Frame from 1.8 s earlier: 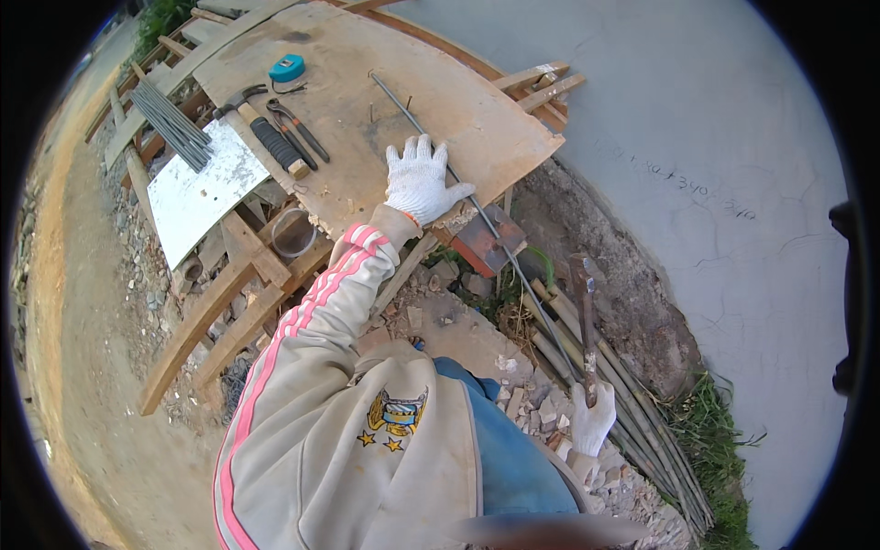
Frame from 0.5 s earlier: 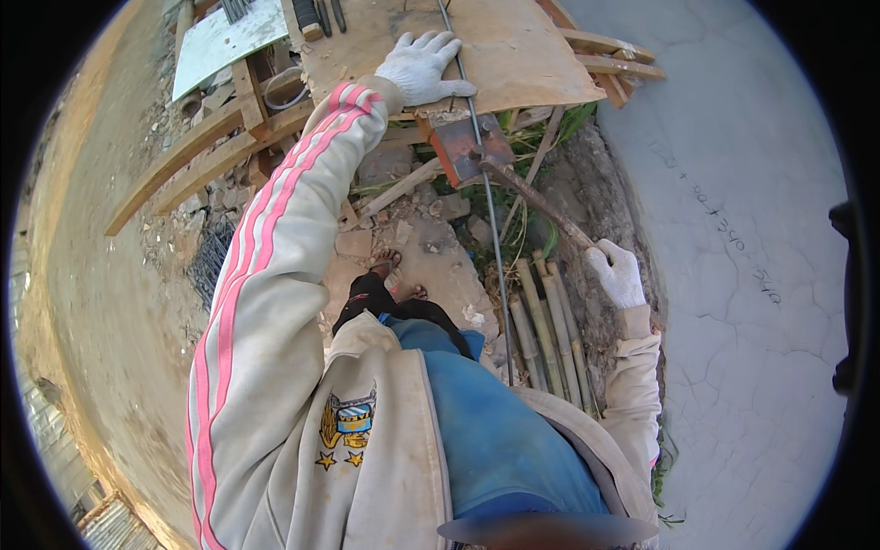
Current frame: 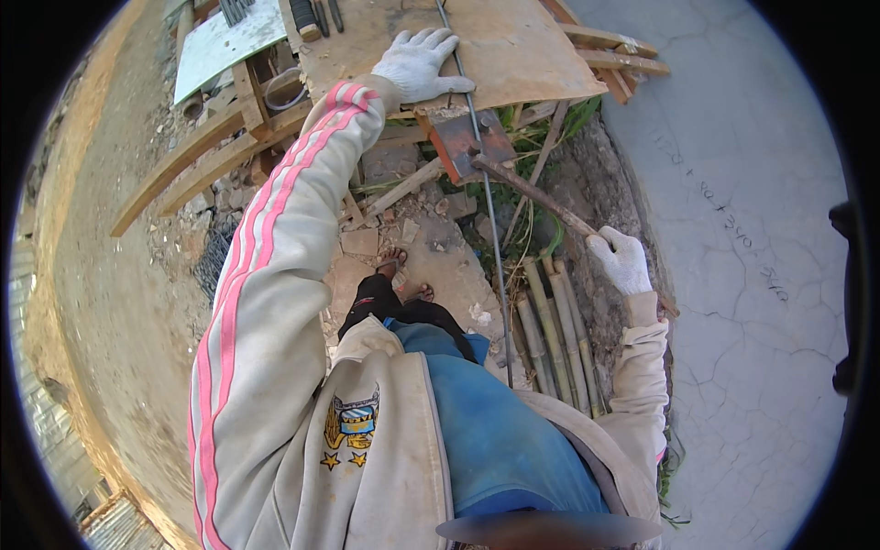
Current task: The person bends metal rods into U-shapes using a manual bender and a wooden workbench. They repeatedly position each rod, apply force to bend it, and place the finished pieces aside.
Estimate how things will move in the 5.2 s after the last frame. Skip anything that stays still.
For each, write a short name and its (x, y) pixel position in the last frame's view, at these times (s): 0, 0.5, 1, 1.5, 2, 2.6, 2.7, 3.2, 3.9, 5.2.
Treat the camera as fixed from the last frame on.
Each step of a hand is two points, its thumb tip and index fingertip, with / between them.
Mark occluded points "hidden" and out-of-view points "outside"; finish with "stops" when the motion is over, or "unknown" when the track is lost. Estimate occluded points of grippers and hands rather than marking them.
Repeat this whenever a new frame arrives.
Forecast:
thin grey steel rod: (484, 172) (483, 176) (485, 185) (485, 192) (380, 210) (419, 194) (421, 194) (404, 191) (384, 142) (402, 83)
rusty iron bending lever: (553, 208) (571, 221) (573, 216) (582, 230) (519, 298) (500, 302) (498, 294) (487, 308) (389, 306) (582, 290)
left hand: (471, 86)/(451, 35) (468, 84)/(452, 33) (474, 225)/(473, 235) (481, 380)/(469, 401) (295, 285)/(290, 304) (290, 285)/(300, 275) (288, 284)/(297, 272) (291, 249)/(296, 236) (289, 153)/(307, 142) (190, 227)/(190, 218)
right hand: (590, 240)/(601, 245) (624, 279)/(638, 280) (628, 274)/(638, 273) (621, 301)/(631, 306) (491, 377)/(506, 393) (473, 414)/(489, 415) (471, 410)/(482, 412) (454, 414)/(475, 417) (350, 378)/(367, 388) (402, 353)/(411, 362)

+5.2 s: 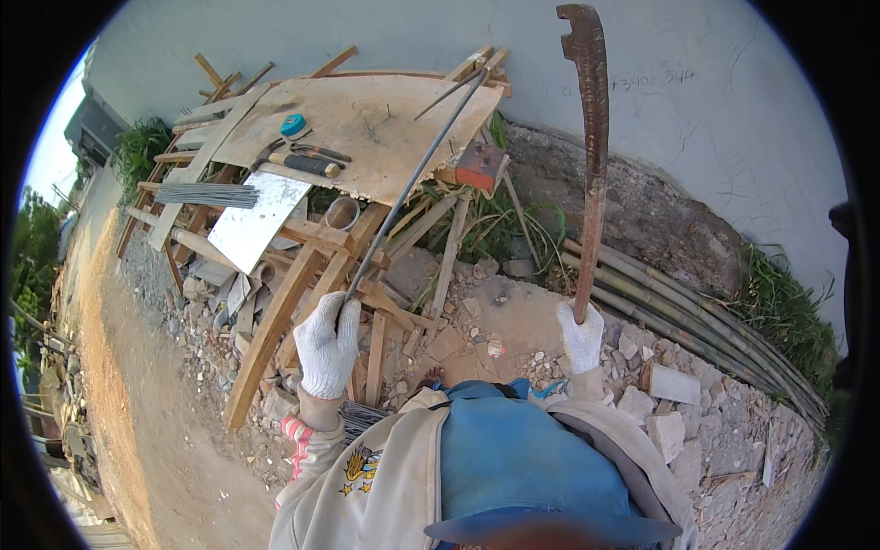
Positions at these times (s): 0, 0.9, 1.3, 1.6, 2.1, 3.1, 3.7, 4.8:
thin grey steel rod: (448, 125) (406, 125) (460, 148) (462, 146) (465, 143) (463, 148) stops
rusty iron bending lever: (595, 165) (582, 129) (587, 151) (596, 150) (601, 157) (593, 175) (614, 141) (570, 182)
left hand: (352, 305)/(347, 301) (319, 308)/(320, 308) (360, 261)/(358, 262) (360, 270)/(359, 266) (376, 270)/(376, 268) (373, 264)/(374, 262) (363, 264)/(362, 264) (366, 269)/(361, 267)
right hand: (557, 307)/(566, 312) (602, 233)/(610, 238) (618, 249)/(631, 257) (630, 248)/(645, 256) (633, 241)/(645, 246) (626, 256)/(644, 266) (649, 237)/(660, 246) (641, 187)/(650, 183)

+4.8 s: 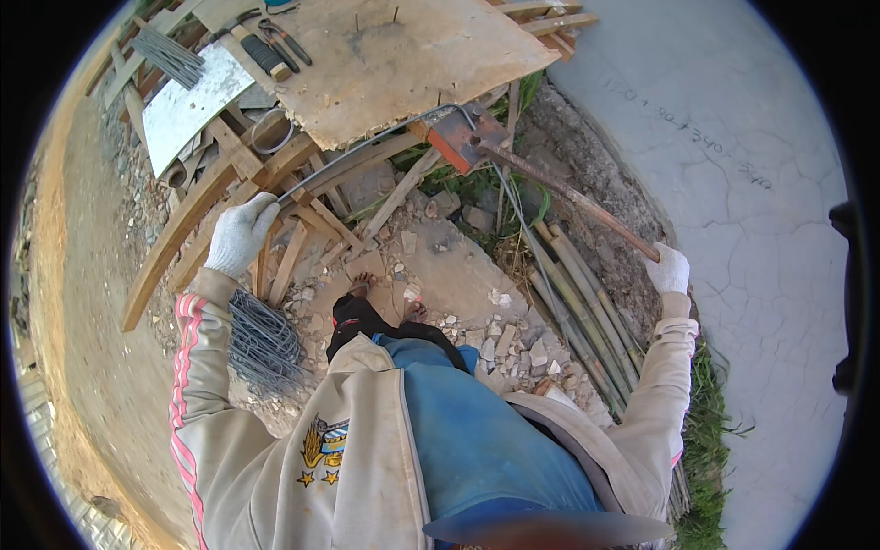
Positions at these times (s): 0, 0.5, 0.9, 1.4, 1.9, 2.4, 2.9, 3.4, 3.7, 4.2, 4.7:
thin grey steel rod: (454, 106) (452, 105) (453, 105) (451, 105) (454, 104) (459, 103) (461, 107) (443, 107) (436, 107) (420, 105) (400, 105)
rusty iron bending lever: (571, 194) (573, 178) (575, 173) (569, 175) (575, 178) (557, 225) (550, 248) (529, 263) (512, 274) (507, 288) (495, 280)
left hand: (275, 209)/(274, 201) (272, 211)/(271, 205) (272, 212)/(271, 207) (270, 211)/(269, 207) (275, 205)/(273, 199) (280, 200)/(280, 193) (291, 195)/(293, 193) (297, 194)/(294, 209) (297, 200)/(293, 216) (310, 186)/(338, 223) (301, 194)/(295, 220)
right hand: (640, 253)/(652, 255) (646, 219)/(652, 215) (650, 211)/(658, 208) (643, 208)/(649, 207) (644, 220)/(649, 219) (601, 311)/(609, 315) (564, 346)/(571, 351) (516, 367)/(527, 390) (485, 373)/(498, 397) (477, 373)/(491, 395) (456, 371)/(468, 399)

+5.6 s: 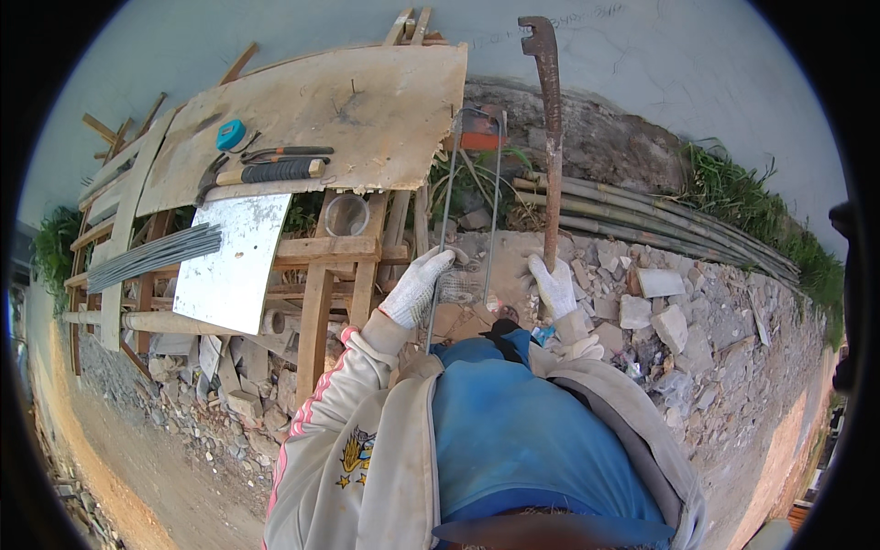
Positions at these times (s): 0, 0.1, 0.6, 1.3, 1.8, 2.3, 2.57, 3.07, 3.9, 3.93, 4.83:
thin grey steel rod: (459, 121) (460, 145) (443, 45) (437, 79) (378, 117) (405, 115) (410, 120) (410, 124) (417, 126) (418, 127) (425, 127)
rusty iron bending lever: (554, 144) (528, 122) (623, 101) (409, 81) (451, 160) (459, 112) (444, 86) (451, 88) (556, 152) (556, 153) (538, 127)
left hand: (449, 252)/(464, 260) (462, 254)/(471, 264) (494, 221)/(487, 222) (339, 85)/(371, 78) (334, 128)/(324, 150) (389, 117)/(362, 114) (396, 112)/(364, 106) (394, 109)/(351, 102) stops
right hand: (529, 260)/(525, 258) (500, 241)/(497, 236) (539, 184)/(528, 185) (529, 124)/(524, 116) (507, 151)/(500, 145) (546, 157)/(550, 159) (532, 148)/(535, 153) (527, 144)/(531, 150) (620, 154)/(629, 152) (620, 152)/(629, 149) (569, 98)/(579, 95)

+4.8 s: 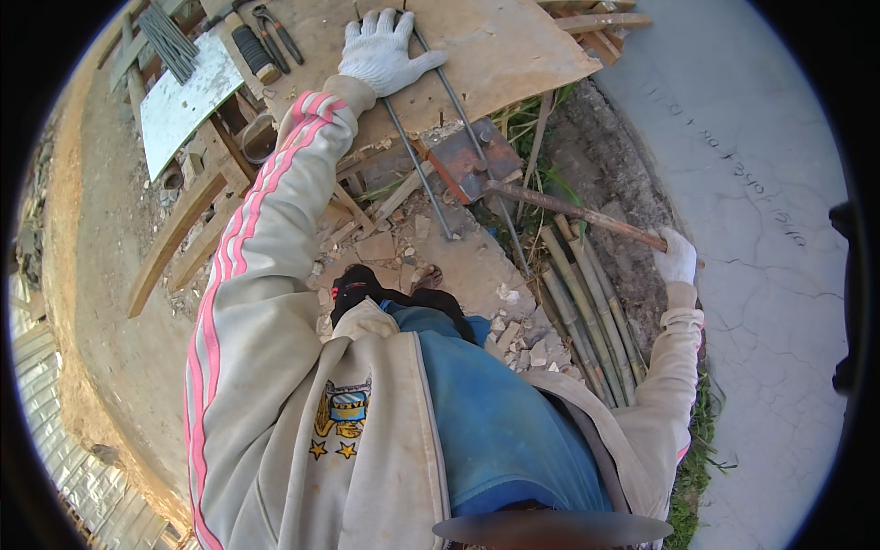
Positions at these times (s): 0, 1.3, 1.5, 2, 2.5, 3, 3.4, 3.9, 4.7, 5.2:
thin grey steel rod: (455, 100) (477, 103) (482, 104) (497, 109) (496, 111) (488, 110) (493, 108) (496, 107) (493, 103) (479, 94)
rusty iron bending lever: (591, 216) (555, 279) (555, 280) (539, 295) (522, 305) (513, 307) (511, 315) (474, 321) (463, 327) (557, 270)
left hand: (442, 57)/(406, 15) (454, 58)/(418, 11) (460, 58)/(426, 8) (470, 62)/(438, 9) (468, 67)/(440, 12) (460, 67)/(433, 15) (463, 67)/(437, 14) (464, 72)/(446, 16) (457, 63)/(451, 23) (449, 59)/(445, 38)
right hand: (651, 233)/(663, 243) (581, 376)/(587, 390) (563, 385)/(575, 402) (514, 403)/(528, 424) (487, 413)/(497, 426) (497, 434)/(505, 448) (486, 451)/(483, 456) (415, 447)/(431, 446) (387, 434)/(398, 451) (422, 320)/(428, 320)

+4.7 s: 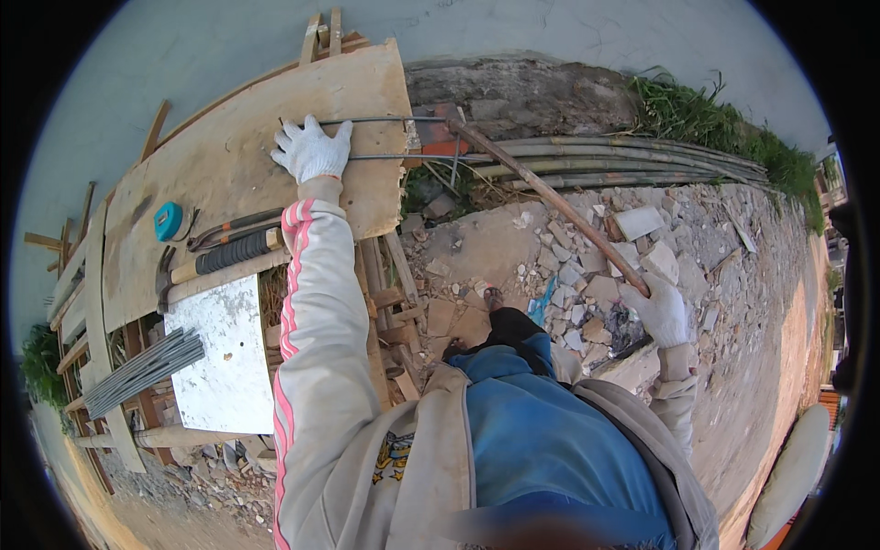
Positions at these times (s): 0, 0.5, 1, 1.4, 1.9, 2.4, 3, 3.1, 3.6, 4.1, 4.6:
thin grey steel rod: (389, 118) (375, 127) (375, 125) (407, 177) (418, 212) (406, 201) (412, 198) (409, 191) (427, 153) (386, 143) (374, 180)
rusty iron bending lever: (553, 197) (530, 116) (475, 114) (464, 85) (452, 87) (455, 90) (447, 81) (444, 71) (438, 50) (440, 81) (423, 91)
left hand: (346, 126)/(308, 119) (339, 132)/(317, 130) (326, 144)/(295, 150) (402, 249)/(390, 254) (427, 292)/(425, 296) (397, 294)/(406, 301) (417, 293)/(428, 296) (422, 292)/(429, 291) (376, 221)/(364, 207) (300, 179)/(300, 167) (302, 196)/(296, 176)
right hand: (624, 289)/(640, 293) (538, 227)/(538, 231) (465, 168)/(457, 171) (476, 124)/(480, 130) (469, 132)/(471, 134) (473, 137)/(475, 140) (471, 128)/(471, 131) (469, 119)/(466, 122) (462, 98)/(446, 91) (467, 141)/(463, 137) (469, 144)/(470, 134)

